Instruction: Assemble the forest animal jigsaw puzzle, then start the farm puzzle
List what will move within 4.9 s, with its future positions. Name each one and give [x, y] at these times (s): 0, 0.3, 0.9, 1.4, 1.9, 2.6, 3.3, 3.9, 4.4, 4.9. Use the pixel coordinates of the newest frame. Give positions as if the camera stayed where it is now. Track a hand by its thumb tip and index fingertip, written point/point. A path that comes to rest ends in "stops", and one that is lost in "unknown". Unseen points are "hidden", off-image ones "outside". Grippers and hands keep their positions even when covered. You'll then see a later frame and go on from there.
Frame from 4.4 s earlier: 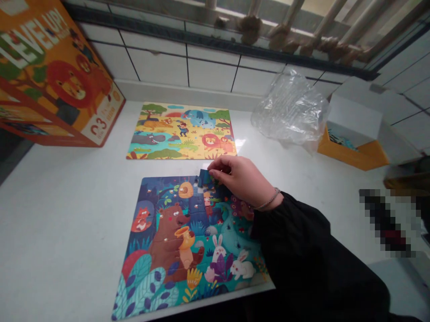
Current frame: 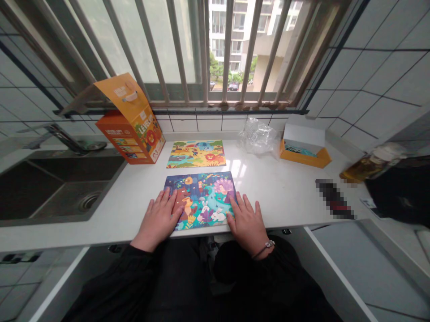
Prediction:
dark blue forest animal puzzle: [200, 199] [214, 202] [251, 193] [253, 187] [247, 174] [250, 168] [245, 148] [241, 145] stops
yellow savanna animal puzzle: [197, 153] [197, 153] [196, 150] [191, 151] [187, 150] stops
clear plastic bag: [259, 137] [259, 137] [259, 137] [259, 137] [259, 137] [255, 131] [246, 129] [236, 119] stops
small yellow box with white lid: [304, 148] [304, 148] [304, 148] [304, 148] [304, 148] [304, 148] [304, 148] [302, 145] [309, 141] [278, 149]
left hand: [179, 206]/[174, 192] [197, 211]/[189, 194] [229, 175]/[228, 167] [222, 166]/[222, 160] [231, 179]/[232, 168] [253, 198]/[256, 186] [247, 167]/[248, 161] [247, 183]/[245, 186] [247, 195]/[245, 198] [246, 195]/[245, 198]
right hand: [230, 214]/[230, 197] [233, 224]/[231, 207] [257, 219]/[257, 202] [263, 213]/[262, 198] [259, 194]/[258, 184] [265, 146]/[265, 140] [275, 150]/[274, 151] [297, 156]/[299, 157] [304, 153]/[307, 153] [280, 163]/[281, 164]

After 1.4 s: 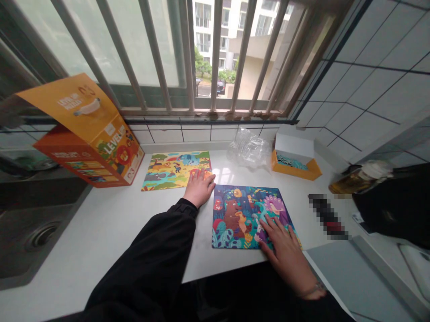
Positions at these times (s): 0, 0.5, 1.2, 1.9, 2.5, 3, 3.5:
dark blue forest animal puzzle: [251, 215] [245, 201] [248, 194] [240, 166] stops
clear plastic bag: [250, 148] [250, 148] [250, 146] [244, 153] [237, 151] stops
small yellow box with white lid: [294, 159] [294, 159] [294, 159] [294, 159] [295, 157] [303, 155] [273, 163]
left hand: [214, 184]/[213, 175] [225, 202]/[226, 189] [250, 223]/[253, 208] [242, 185]/[242, 176] [244, 207]/[241, 209] [244, 223]/[242, 226] [244, 223]/[242, 226]
right hand: [262, 241]/[260, 221] [256, 218]/[254, 204] [260, 160]/[259, 153] [272, 167]/[270, 167] [291, 169]/[293, 170] [300, 169]/[303, 168] [276, 180]/[277, 181]

